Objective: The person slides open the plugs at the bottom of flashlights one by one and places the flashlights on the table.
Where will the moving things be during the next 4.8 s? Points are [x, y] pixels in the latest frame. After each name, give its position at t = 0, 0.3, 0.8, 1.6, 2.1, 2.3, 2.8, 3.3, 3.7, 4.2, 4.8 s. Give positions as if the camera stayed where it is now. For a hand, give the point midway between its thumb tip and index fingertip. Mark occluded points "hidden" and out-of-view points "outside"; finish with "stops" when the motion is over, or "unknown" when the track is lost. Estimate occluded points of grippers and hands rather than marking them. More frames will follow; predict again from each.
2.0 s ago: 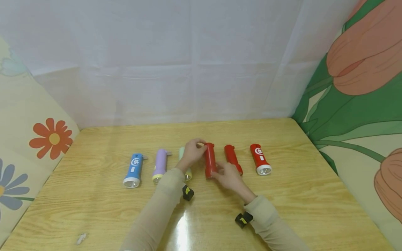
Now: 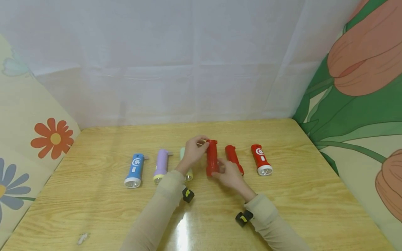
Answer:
left hand: [211, 142] [211, 142] [211, 143] [211, 142] [210, 141] [210, 143] [212, 145] [213, 145] [212, 146] [213, 148] [213, 151]

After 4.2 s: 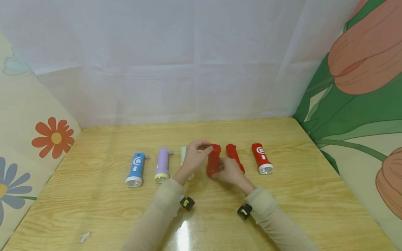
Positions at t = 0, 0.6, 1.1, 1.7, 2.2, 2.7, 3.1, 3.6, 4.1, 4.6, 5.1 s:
left hand: [214, 146] [214, 150] [213, 152] [213, 154] [212, 154] [210, 154] [210, 154] [213, 152] stops
right hand: [215, 171] [214, 172] [215, 173] [214, 174] [218, 166] [217, 162] stops

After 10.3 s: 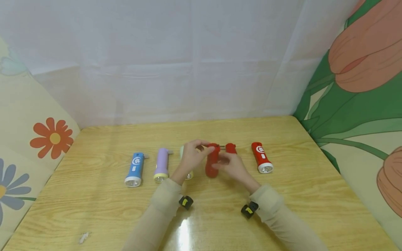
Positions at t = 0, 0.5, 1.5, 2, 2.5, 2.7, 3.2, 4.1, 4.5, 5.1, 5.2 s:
left hand: [214, 147] [213, 145] [210, 141] [209, 141] [209, 143] [208, 143] [208, 144] [208, 146] stops
right hand: [215, 162] [213, 170] stops

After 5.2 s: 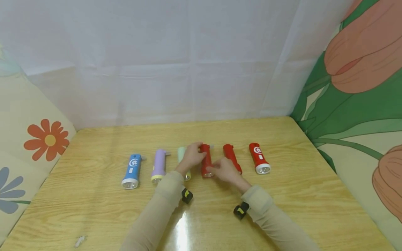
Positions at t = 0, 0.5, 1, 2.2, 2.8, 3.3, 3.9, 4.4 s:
left hand: [206, 149] [207, 151] [207, 150] [215, 146] [220, 146] [224, 144] stops
right hand: [209, 171] [209, 170] [210, 171] [231, 171] [242, 169] [242, 167] [240, 167] [237, 169]

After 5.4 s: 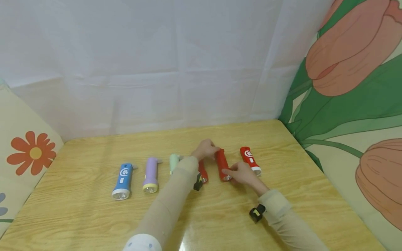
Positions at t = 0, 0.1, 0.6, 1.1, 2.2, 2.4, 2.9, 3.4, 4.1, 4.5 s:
left hand: [220, 152] [220, 151] [220, 150] [218, 146] [218, 142] [218, 142] [220, 141] [222, 141] [225, 143] [225, 145]

